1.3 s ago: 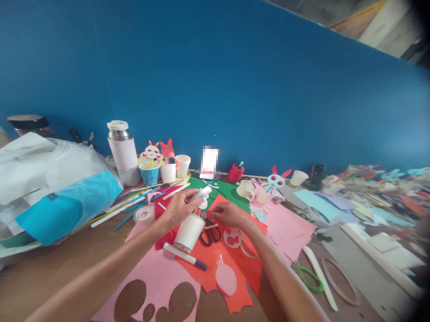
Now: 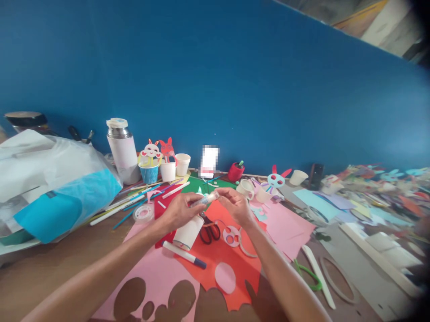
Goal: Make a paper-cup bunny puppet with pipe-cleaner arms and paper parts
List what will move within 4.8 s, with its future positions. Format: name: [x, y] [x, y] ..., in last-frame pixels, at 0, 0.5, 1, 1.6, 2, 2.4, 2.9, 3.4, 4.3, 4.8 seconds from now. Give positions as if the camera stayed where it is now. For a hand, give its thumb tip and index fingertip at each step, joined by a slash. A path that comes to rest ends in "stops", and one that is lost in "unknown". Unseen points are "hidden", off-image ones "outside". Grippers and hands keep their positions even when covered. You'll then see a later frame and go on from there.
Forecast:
paper-cup bunny puppet: [188, 231] [186, 231] [189, 225] [178, 235] [175, 232] [169, 217] [161, 204] [178, 216] [177, 212] [175, 210]
white glue stick: [205, 200] [208, 198] [224, 192] [220, 196] [212, 202] [205, 207] [208, 211] stops
left hand: [205, 206]/[207, 205] [207, 206]/[208, 200] [211, 226]/[209, 227] [202, 217]/[203, 219] [198, 212]/[203, 213] [188, 199]/[194, 197] [177, 184]/[183, 180] [194, 199]/[201, 197] [190, 196]/[196, 191] [188, 193]/[194, 188]
right hand: [219, 197]/[215, 192] [221, 193]/[217, 189] [234, 194]/[232, 191] [231, 200]/[227, 197] [219, 207]/[215, 210] [207, 215]/[204, 216] [213, 207]/[210, 209] [230, 206]/[227, 208] [231, 215]/[228, 215] [225, 220]/[224, 220]

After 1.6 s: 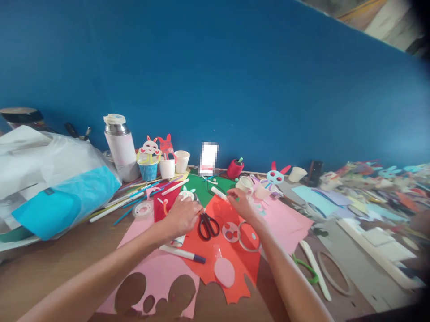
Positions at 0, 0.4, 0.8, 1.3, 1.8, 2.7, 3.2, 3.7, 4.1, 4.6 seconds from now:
paper-cup bunny puppet: [177, 231] [175, 228] [168, 213] [160, 200] [177, 213] [177, 208] [174, 207] stops
white glue stick: [220, 193] [211, 198] [204, 204] [208, 207] [208, 207] [208, 207] [208, 207] [208, 207] [208, 207] [213, 202]
left hand: [201, 213]/[202, 215] [197, 208]/[202, 210] [187, 195]/[194, 193] [176, 181]/[183, 177] [193, 196]/[200, 194] [190, 193]/[195, 188] [187, 190]/[193, 184] stops
right hand: [230, 197]/[227, 194] [218, 204]/[214, 206] [206, 211]/[203, 213] [213, 204]/[210, 206] [230, 203]/[226, 204] [230, 212]/[227, 211] [224, 217]/[223, 216] [222, 214]/[221, 214] [217, 216]/[216, 214] [221, 207]/[220, 206]

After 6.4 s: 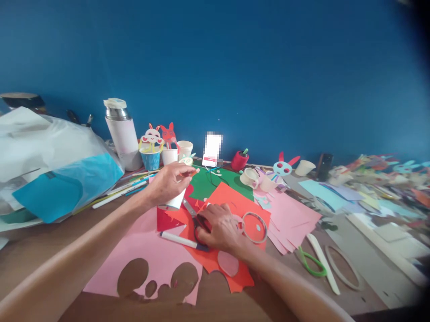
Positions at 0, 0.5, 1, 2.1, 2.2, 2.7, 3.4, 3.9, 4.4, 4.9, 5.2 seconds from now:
paper-cup bunny puppet: [176, 196] [181, 205] hidden [177, 215] [176, 215] [177, 217] [177, 219] [177, 219] [179, 216] [193, 203] [193, 200]
left hand: [190, 177]/[198, 174] [197, 188]/[204, 185] unknown
right hand: [203, 226]/[200, 218] [210, 195]/[206, 196] [214, 199]/[210, 194] [211, 198]/[208, 199] [213, 195]/[211, 197] [209, 193]/[209, 195] [208, 193]/[207, 196] [209, 194]/[206, 195] [208, 193]/[205, 188] [216, 184]/[218, 179] [217, 181]/[220, 175]

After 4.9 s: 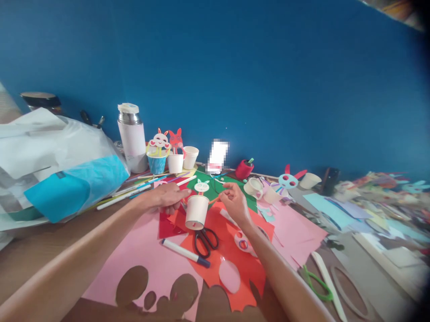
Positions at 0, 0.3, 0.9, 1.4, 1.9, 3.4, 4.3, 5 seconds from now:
paper-cup bunny puppet: [197, 211] [197, 209] [204, 197] [203, 195] [199, 191] [203, 195] [201, 192] [206, 192]
left hand: [193, 192]/[179, 209] [200, 204]/[186, 220] [206, 200]/[208, 191] [208, 199]/[207, 191] [205, 192]/[205, 187] [209, 196]/[206, 190] [206, 194]/[203, 189] [185, 173]/[189, 170]
right hand: [221, 193]/[223, 187] [223, 190]/[226, 184] [233, 186]/[237, 180] [237, 182]/[233, 182] [235, 182]/[227, 180] [228, 182]/[224, 181] [203, 202]/[206, 188] [208, 199]/[209, 187]

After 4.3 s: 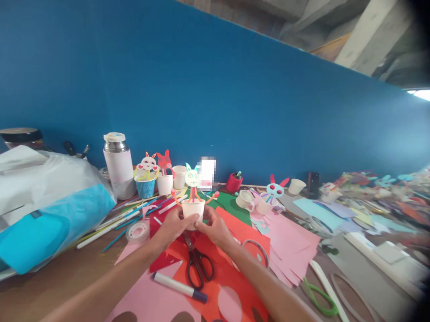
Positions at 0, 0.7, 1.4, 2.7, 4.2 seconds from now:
left hand: [197, 214]/[195, 209] [175, 195]/[178, 191] [178, 196]/[179, 199] stops

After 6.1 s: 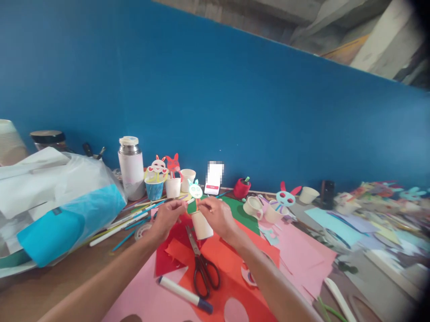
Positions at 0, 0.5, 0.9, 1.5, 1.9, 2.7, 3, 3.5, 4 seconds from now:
right hand: [202, 206]/[197, 209] [191, 204]/[189, 206] [194, 204]/[191, 206] [194, 204]/[191, 206] [195, 203]/[192, 205] [198, 199]/[192, 201] [193, 204]/[190, 205] [194, 206]/[191, 207] [207, 190]/[206, 189]

